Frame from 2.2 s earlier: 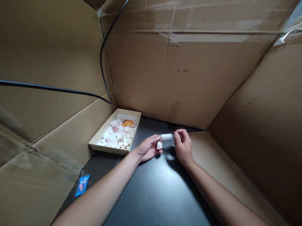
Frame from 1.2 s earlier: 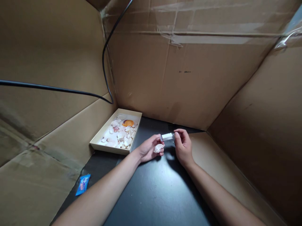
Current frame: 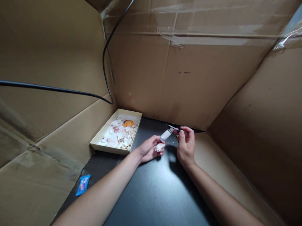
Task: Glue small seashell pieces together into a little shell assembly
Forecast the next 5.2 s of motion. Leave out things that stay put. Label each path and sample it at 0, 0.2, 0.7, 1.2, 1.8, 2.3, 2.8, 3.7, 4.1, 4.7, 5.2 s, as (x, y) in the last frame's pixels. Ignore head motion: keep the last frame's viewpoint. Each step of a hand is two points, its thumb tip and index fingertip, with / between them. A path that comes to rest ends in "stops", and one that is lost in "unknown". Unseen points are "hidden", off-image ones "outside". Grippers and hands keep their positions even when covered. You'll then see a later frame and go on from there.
small white seashell: (160, 148) (159, 147) (157, 146) (157, 147) (158, 140) stops
small clear glue bottle: (166, 134) (165, 134) (163, 128) stops
black glue cap with brush: (177, 129) (174, 130) (165, 122) (161, 125) (174, 136) (168, 144) (169, 144) stops
left hand: (161, 137)/(164, 143) (160, 137)/(163, 143) (159, 138)/(161, 142) (160, 144)/(161, 142) (158, 136)/(158, 133) (157, 140)/(159, 134) stops
right hand: (181, 131)/(180, 129) (177, 132)/(176, 129) (167, 124)/(167, 122) (161, 125)/(161, 124) (175, 136)/(175, 135) (166, 148)/(166, 142) (166, 148)/(166, 144) (168, 145)/(167, 142) stops

